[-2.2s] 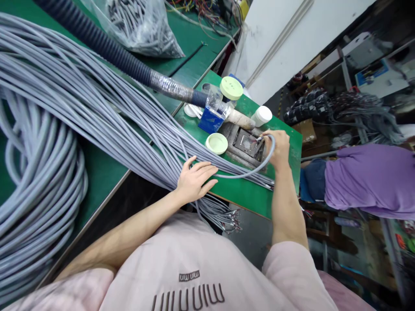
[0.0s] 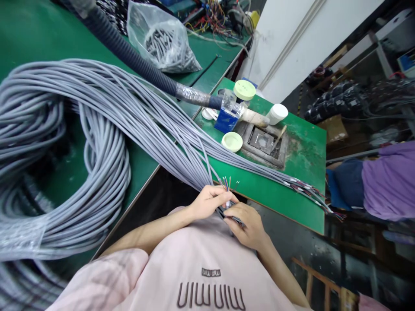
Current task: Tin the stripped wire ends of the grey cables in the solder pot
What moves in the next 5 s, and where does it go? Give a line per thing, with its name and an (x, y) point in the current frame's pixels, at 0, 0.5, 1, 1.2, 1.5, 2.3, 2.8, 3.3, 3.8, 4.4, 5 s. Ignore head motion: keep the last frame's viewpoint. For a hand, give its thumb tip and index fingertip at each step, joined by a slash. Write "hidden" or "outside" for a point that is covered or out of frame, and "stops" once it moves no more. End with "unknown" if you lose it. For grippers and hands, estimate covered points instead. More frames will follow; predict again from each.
grey cable with stripped wire ends: (229, 208) (230, 206) (232, 206) (232, 206) (232, 207) (231, 207) (279, 236) hidden hidden hidden hidden
grey cable with stripped wire ends: hidden hidden hidden hidden hidden hidden hidden hidden (263, 172) (246, 207) (240, 202)
left hand: (235, 194)/(229, 211) (235, 186)/(229, 191) (236, 185)/(227, 189) (237, 186)/(228, 189) (235, 186)/(228, 189) (237, 187)/(228, 190) (240, 187)/(235, 189) (254, 173)/(256, 168) (258, 173)/(258, 171) (234, 199)/(235, 196) (239, 176)/(232, 176)
right hand: (227, 219)/(223, 217) (229, 218)/(225, 216) (231, 218)/(226, 216) (231, 218)/(227, 216) (231, 217)/(227, 215) (231, 218)/(227, 217) (293, 230)/(293, 224) (254, 228)/(251, 222) (269, 204)/(267, 190) (256, 190)/(245, 192) (240, 194)/(232, 197)

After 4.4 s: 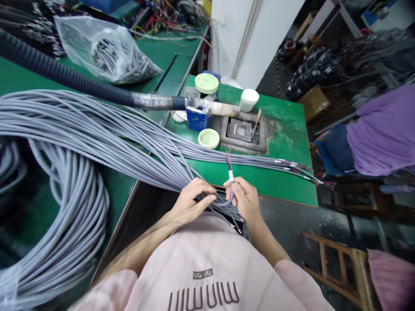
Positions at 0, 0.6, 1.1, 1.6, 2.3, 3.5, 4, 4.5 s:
grey cable with stripped wire ends: (228, 202) (219, 199) (228, 201) (229, 201) (230, 169) (247, 152) (246, 148) (246, 148)
left hand: (215, 197)/(216, 193) (211, 173)/(207, 175) (223, 186)/(218, 187) (223, 184)/(219, 185) (208, 171)/(208, 170) (207, 171)/(209, 162) stops
right hand: (233, 183)/(225, 187) (219, 190)/(214, 195) (224, 187)/(220, 184) (227, 182)/(226, 185) (214, 133)/(217, 139) (247, 126)/(248, 129) stops

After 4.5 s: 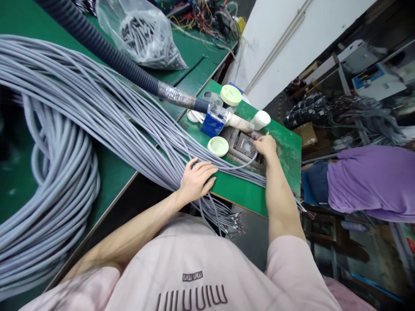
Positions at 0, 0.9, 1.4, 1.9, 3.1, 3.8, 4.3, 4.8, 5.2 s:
grey cable with stripped wire ends: (248, 163) (249, 178) (243, 208) (228, 220) (225, 221) (216, 214) (225, 217) (221, 210) (252, 190)
left hand: (213, 179)/(219, 171) (215, 179)/(218, 171) (216, 184)/(218, 180) (234, 192)/(232, 189) (236, 209)/(235, 214) (221, 194)/(220, 197) (233, 204)/(230, 201) (225, 185)/(225, 186) (210, 174)/(212, 169)
right hand: (255, 143)/(255, 145) (260, 152)/(265, 160) (254, 183)/(252, 188) (235, 194)/(234, 198) (242, 196)/(233, 193) (239, 184)/(235, 186) (236, 182)/(233, 189) (234, 197)/(226, 193) (249, 171)/(251, 160)

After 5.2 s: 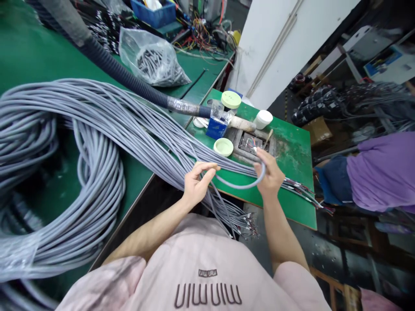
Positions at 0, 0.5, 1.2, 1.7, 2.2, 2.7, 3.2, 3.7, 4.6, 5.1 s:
grey cable with stripped wire ends: (257, 181) (249, 158) (244, 151) (248, 147) (259, 135) (257, 136) (261, 150) (228, 212) (224, 218) (222, 216)
left hand: (216, 170)/(218, 165) (212, 165)/(216, 161) (213, 168)/(217, 161) (213, 167)/(215, 154) (215, 166)/(214, 150) (216, 166)/(215, 151) (210, 167)/(210, 157) (231, 186)/(237, 183) (237, 188)/(228, 196) (237, 187)/(223, 194)
right hand: (252, 164)/(253, 154) (241, 136)/(237, 134) (233, 131)/(231, 133) (251, 128)/(247, 130) (272, 130)/(267, 134) (268, 131)/(263, 134) (267, 140)/(263, 140) (231, 205)/(227, 199) (228, 198)/(224, 205) (225, 199)/(221, 207)

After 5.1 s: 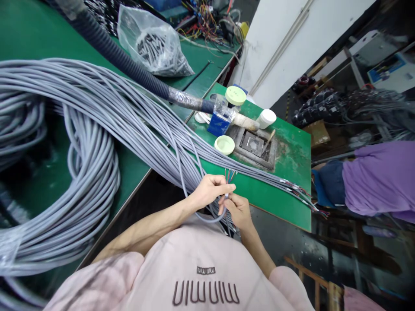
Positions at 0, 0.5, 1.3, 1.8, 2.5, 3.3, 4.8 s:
grey cable with stripped wire ends: (220, 217) (221, 216) (223, 215) (223, 214) (224, 213) (228, 208) (239, 174)
left hand: (237, 188)/(223, 194) (238, 187)/(226, 192) (232, 180)/(227, 182) (231, 176)/(227, 179) (226, 174)/(222, 172) (233, 179)/(226, 181) (218, 174)/(221, 170)
right hand: (224, 199)/(219, 206) (224, 199)/(219, 205) (226, 197)/(221, 203) (226, 197)/(221, 203) (227, 196)/(222, 202) (228, 187)/(227, 188) (227, 142)/(228, 144)

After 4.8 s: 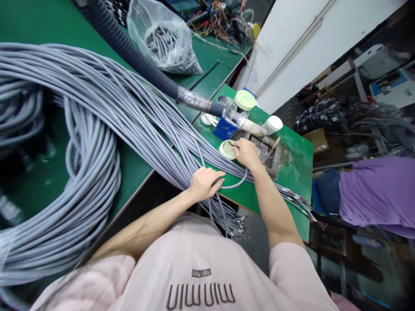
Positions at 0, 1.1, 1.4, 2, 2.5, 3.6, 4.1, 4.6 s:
grey cable with stripped wire ends: (242, 181) (259, 173) (260, 173) (253, 207) (232, 214) (217, 218) stops
left hand: (223, 181)/(225, 176) (221, 179)/(224, 173) (221, 178)/(225, 172) (248, 215)/(250, 211) (230, 223)/(228, 226) (221, 192)/(214, 194) stops
right hand: (233, 147)/(233, 149) (262, 150)/(262, 151) (262, 151)/(261, 151) (250, 179)/(248, 184) (229, 200)/(230, 210) (209, 204)/(224, 215) (211, 202)/(225, 212) (214, 203)/(225, 213)

